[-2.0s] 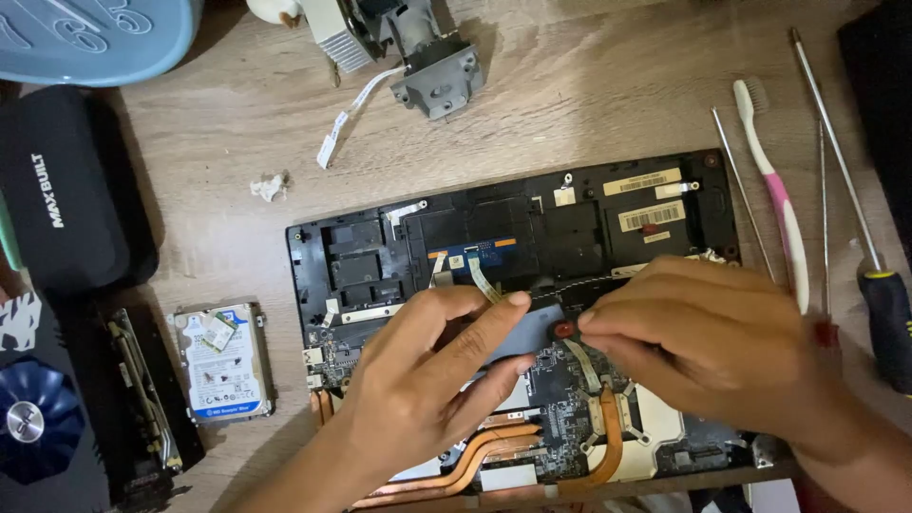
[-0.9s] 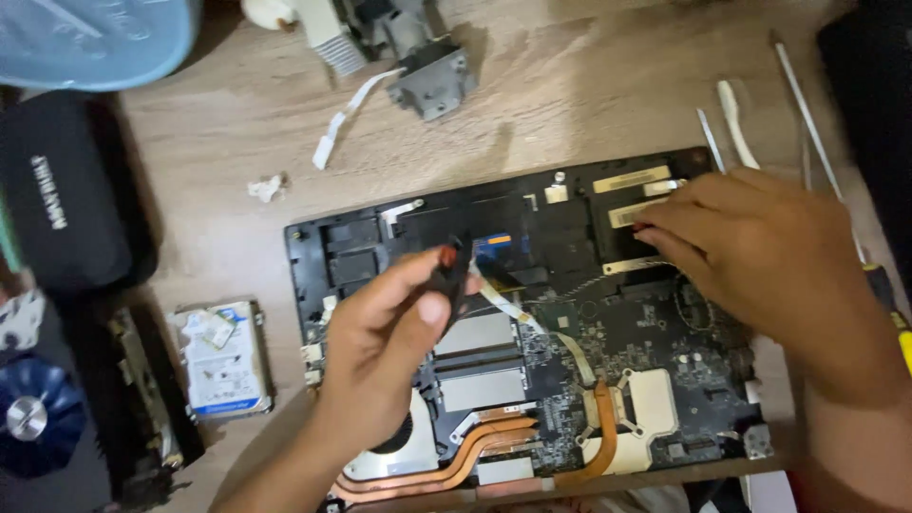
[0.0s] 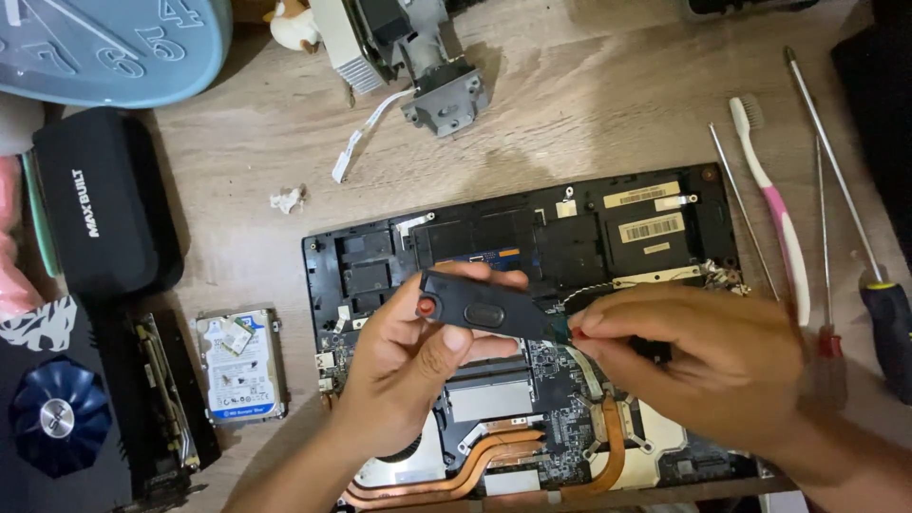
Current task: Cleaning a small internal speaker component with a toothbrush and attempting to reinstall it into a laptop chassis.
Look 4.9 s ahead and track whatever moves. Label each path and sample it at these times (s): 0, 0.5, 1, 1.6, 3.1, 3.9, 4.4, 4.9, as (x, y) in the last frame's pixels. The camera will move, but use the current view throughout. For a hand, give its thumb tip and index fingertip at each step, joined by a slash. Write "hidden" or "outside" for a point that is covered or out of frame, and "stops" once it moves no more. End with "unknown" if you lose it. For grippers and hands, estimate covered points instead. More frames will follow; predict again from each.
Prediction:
small black laptop speaker: (486, 309) (503, 318) (504, 320) (499, 321) (507, 321) stops
left hand: (461, 332)/(488, 277) (479, 341)/(501, 289) (483, 342)/(504, 290) (482, 347)/(499, 291) (487, 344)/(507, 292) (488, 336)/(509, 288) stops
right hand: (577, 346)/(590, 324) (577, 348)/(587, 338) (577, 353)/(581, 342) (579, 346)/(587, 339) (583, 343)/(592, 336) (604, 335)/(586, 335) (599, 345)/(586, 332) (585, 355)/(583, 338)

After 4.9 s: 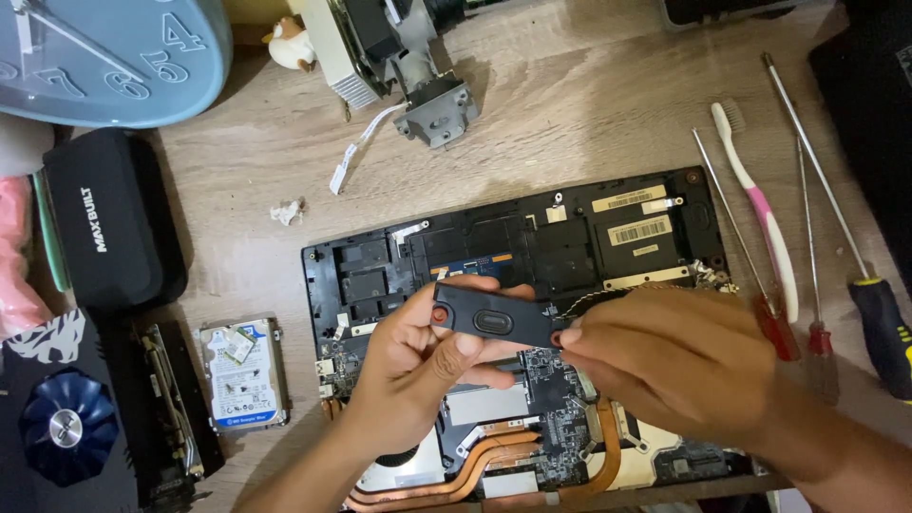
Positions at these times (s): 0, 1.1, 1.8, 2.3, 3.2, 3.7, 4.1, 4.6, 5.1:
small black laptop speaker: (494, 318) (492, 313) (504, 327) (497, 321) (506, 327) (498, 319) (499, 321) (501, 317) (524, 307)
red rubber grommet: (557, 338) (555, 331) (569, 338) (562, 333) (574, 338) (564, 331) (566, 331) (565, 325) (587, 312)
left hand: (477, 338)/(495, 288) (474, 336)/(488, 283) (488, 354)/(502, 297) (476, 344)/(494, 293) (492, 353)/(506, 300) (478, 343)/(493, 292) (479, 347)/(494, 295) (483, 346)/(495, 294) (473, 338)/(469, 278)
right hand: (571, 354)/(567, 337) (601, 327)/(605, 338) (597, 380)/(571, 355) (592, 348)/(610, 352) (583, 374)/(580, 356) (665, 305)/(659, 315) (581, 343)/(586, 333) (575, 341)/(598, 334) (584, 316)/(584, 289)

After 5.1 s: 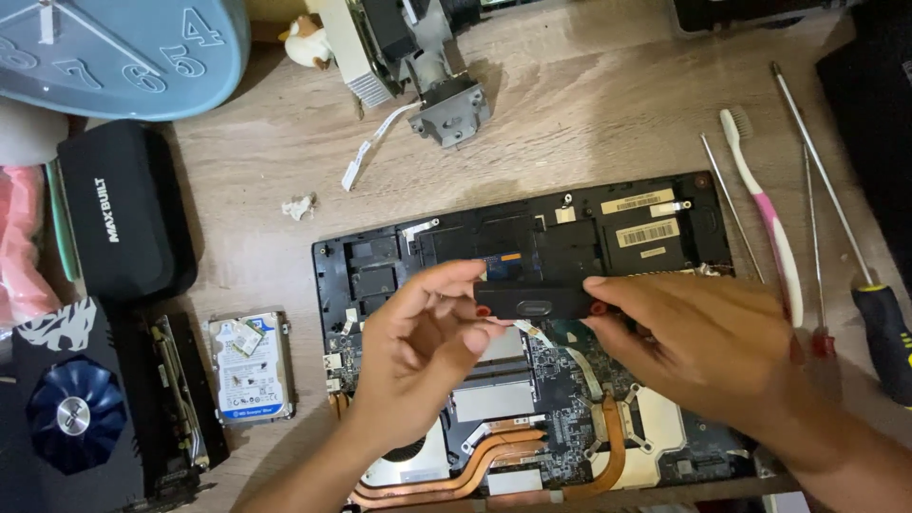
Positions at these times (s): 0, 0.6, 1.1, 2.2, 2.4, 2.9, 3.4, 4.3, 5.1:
small black laptop speaker: (536, 302) (530, 304) (549, 289) (502, 270) (487, 275) (486, 282) (483, 287) (495, 293) (452, 293)
white and pink toothbrush: (767, 209) (767, 209) (767, 209) (767, 209) (774, 203) (796, 230) (587, 312) (701, 266) (668, 258)
red rubber grommet: (598, 308) (592, 310) (609, 298) (551, 260) (541, 260) (534, 253) (530, 248) (547, 265) hidden
left hand: (485, 331)/(483, 272) (481, 318)/(481, 285) (491, 455)/(526, 395) (482, 286)/(483, 237) (481, 293)/(475, 249) (482, 303)/(467, 256) (489, 308)/(460, 270) (492, 324)/(475, 264) (454, 302)/(437, 298)
right hand: (595, 313)/(596, 285) (588, 313)/(588, 291) (599, 308)/(601, 275) (768, 204)/(784, 178) (758, 219)/(777, 205) (783, 254)/(777, 239) (604, 329)/(570, 295) (706, 256)/(700, 235) (667, 265)/(648, 233)

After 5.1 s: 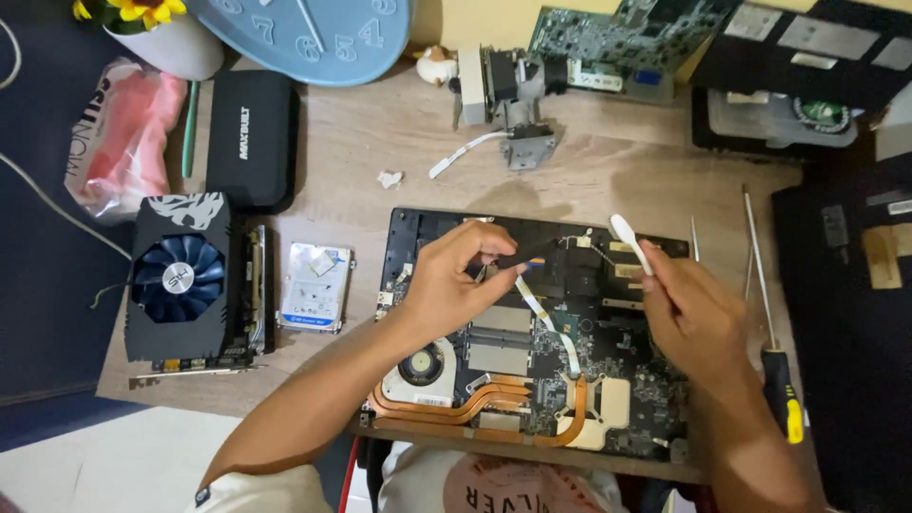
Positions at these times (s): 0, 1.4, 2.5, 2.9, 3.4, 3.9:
small black laptop speaker: (520, 252) (536, 260) (548, 254) (555, 256) (554, 264) (549, 257)
white and pink toothbrush: (651, 274) (584, 312) (603, 284) (606, 290) (617, 294) (596, 304)
red rubber grommet: hidden (569, 227) (577, 227) (586, 221) (575, 228) (563, 222)
left hand: (517, 260)/(512, 252) (532, 270)/(527, 270) (541, 289)/(546, 236) (536, 303)/(555, 234) (538, 316)/(557, 238) (535, 309)/(552, 225)
right hand: (649, 280)/(643, 255) (592, 324)/(570, 291) (602, 310)/(596, 265) (607, 312)/(602, 270) (611, 308)/(606, 267) (600, 323)/(587, 287)

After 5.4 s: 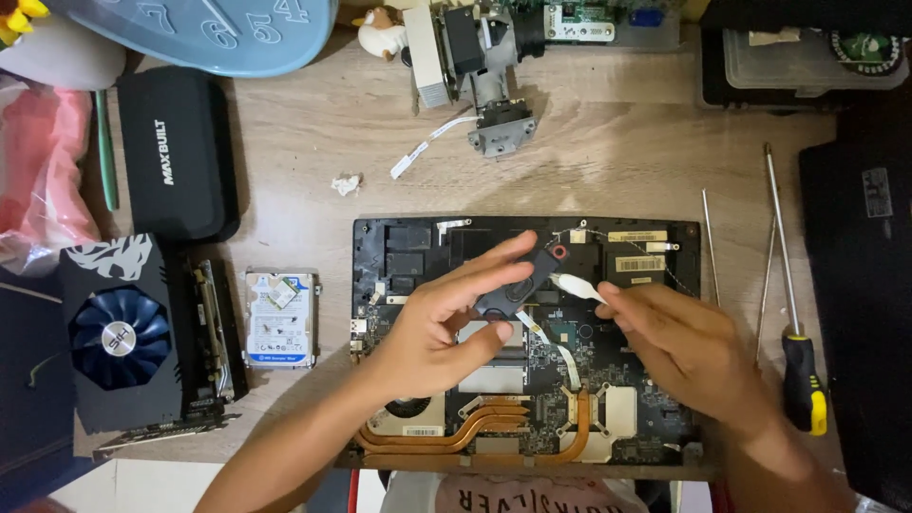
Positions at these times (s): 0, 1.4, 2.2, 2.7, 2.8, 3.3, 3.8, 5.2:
small black laptop speaker: (519, 284) (528, 277) (523, 276) (528, 289) (529, 294) (530, 299) (539, 315) (537, 295)
white and pink toothbrush: (616, 304) (578, 317) (616, 288) (612, 292) (614, 292) (607, 303) (614, 310) (613, 302)
red rubber grommet: (559, 251) (563, 245) (560, 244) hidden hidden hidden (570, 278) (561, 255)
left hand: (507, 323)/(532, 267) (513, 308)/(526, 249) (506, 309)/(510, 244) (520, 330)/(530, 262) (524, 336)/(530, 263) (520, 331)/(530, 273) (525, 348)/(540, 294) (526, 330)/(537, 272)
right hand: (624, 324)/(608, 287) (585, 330)/(569, 305) (624, 306)/(616, 269) (619, 314)/(606, 275) (616, 311)/(599, 276) (611, 319)/(587, 287) (620, 317)/(597, 288) (619, 321)/(602, 282)

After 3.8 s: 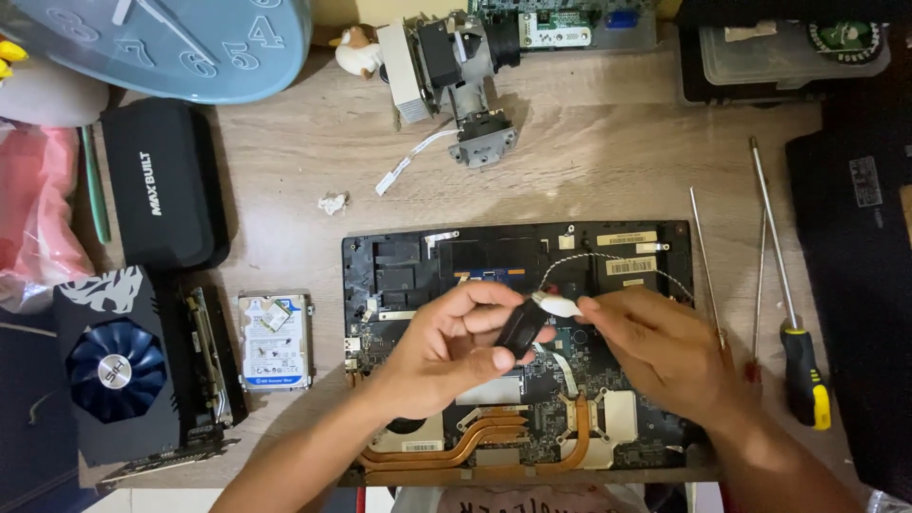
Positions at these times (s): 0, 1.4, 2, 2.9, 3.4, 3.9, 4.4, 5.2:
small black laptop speaker: (523, 328) (520, 307) (517, 300) (513, 302) (504, 298) (516, 300) (518, 297) (494, 306)
white and pink toothbrush: (598, 318) (599, 309) (601, 309) (573, 337) (582, 332) (586, 310) (570, 332) (577, 315)
red rubber grommet: (551, 289) (542, 266) (539, 263) (523, 253) (508, 249) (525, 252) (531, 254) (529, 268)
left hand: (510, 363)/(523, 306) (511, 343)/(519, 284) (502, 337)/(505, 277) (494, 325)/(506, 272) (494, 322)/(492, 263) (519, 363)/(505, 265) (515, 357)/(508, 264) (493, 322)/(488, 289)
right hand: (606, 324)/(579, 298) (607, 327)/(586, 290) (609, 325)/(587, 292) (588, 349)/(562, 323) (602, 347)/(572, 333) (597, 326)/(571, 297) (582, 348)/(558, 321) (586, 336)/(585, 302)

